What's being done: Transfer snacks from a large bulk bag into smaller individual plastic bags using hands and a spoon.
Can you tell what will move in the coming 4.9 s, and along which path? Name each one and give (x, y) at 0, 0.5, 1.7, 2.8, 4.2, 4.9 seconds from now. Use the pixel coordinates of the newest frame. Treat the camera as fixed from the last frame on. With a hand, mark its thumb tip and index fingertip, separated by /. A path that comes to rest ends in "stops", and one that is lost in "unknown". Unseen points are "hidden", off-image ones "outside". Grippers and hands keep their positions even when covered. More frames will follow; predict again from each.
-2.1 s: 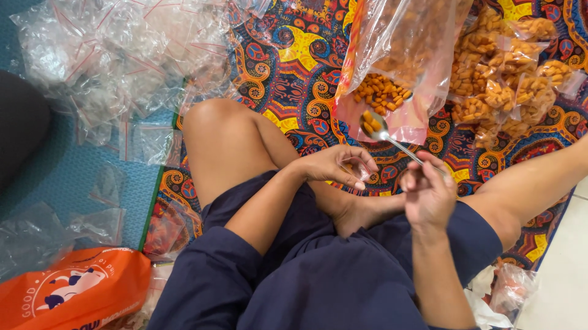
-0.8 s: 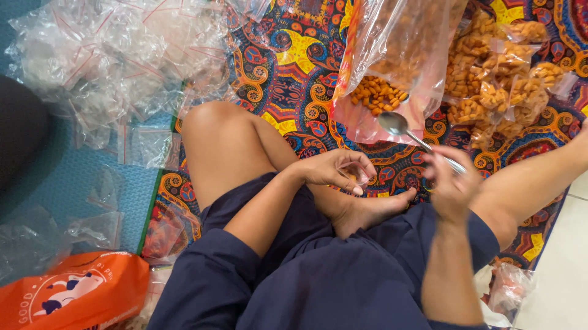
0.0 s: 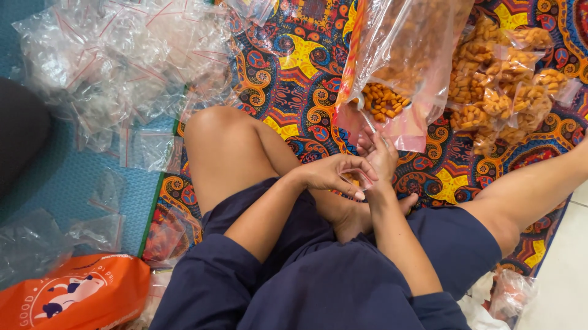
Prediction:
metal spoon: (367, 117) (392, 139) (419, 154) (380, 127) (384, 192) (367, 142)
left hand: (363, 200)/(378, 180) (364, 196)/(376, 175) (363, 198)/(373, 182) (364, 194)/(375, 175) (359, 201)/(371, 185) (367, 164)/(365, 162)
right hand: (377, 132)/(376, 126) (415, 160)/(411, 152) (440, 172)/(433, 164) (398, 144)/(394, 137) (419, 226)/(407, 212) (361, 178)/(375, 156)

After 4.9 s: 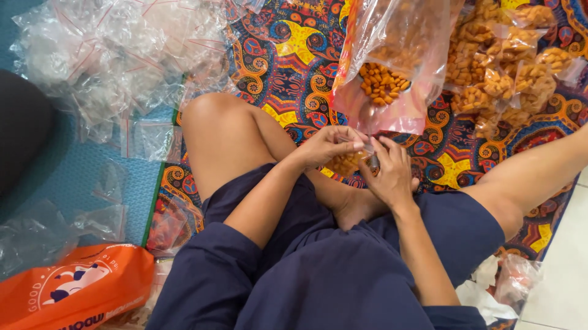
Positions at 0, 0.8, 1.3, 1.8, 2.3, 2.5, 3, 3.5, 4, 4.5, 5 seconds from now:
small zip bag with orange snacks: (349, 160) (362, 162) (360, 164) (362, 162) (360, 166) (359, 169) (362, 169) (370, 181) (578, 65) (525, 83) (525, 83)
left hand: (364, 146)/(363, 145) (374, 157)/(372, 147) (374, 156)/(373, 150) (373, 156)/(373, 150) (373, 164)/(371, 156) (373, 167)/(370, 159) (375, 172)/(371, 166) (374, 186)/(361, 177) (255, 52)/(256, 41) (223, 63)/(215, 38) (211, 52)/(212, 51)
right hand: (359, 162)/(372, 139) (370, 161)/(376, 148) (379, 159)/(382, 149) (382, 158)/(379, 156) (379, 160)/(378, 161) (376, 162)/(375, 161) (378, 169)/(379, 170) (388, 190)/(394, 188) (583, 71)/outside (516, 95)/(529, 90) (510, 111)/(522, 106)

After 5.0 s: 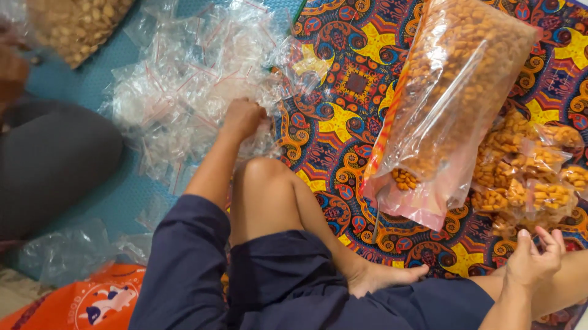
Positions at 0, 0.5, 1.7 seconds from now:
small empty clear zip bag: (261, 112) (261, 132) (370, 242)
left hand: (261, 119)/(262, 118) (260, 134)/(254, 122) (369, 247)/(367, 236)
right hand: (527, 228)/(539, 226) (514, 268)/(521, 266) (382, 259)/(385, 248)

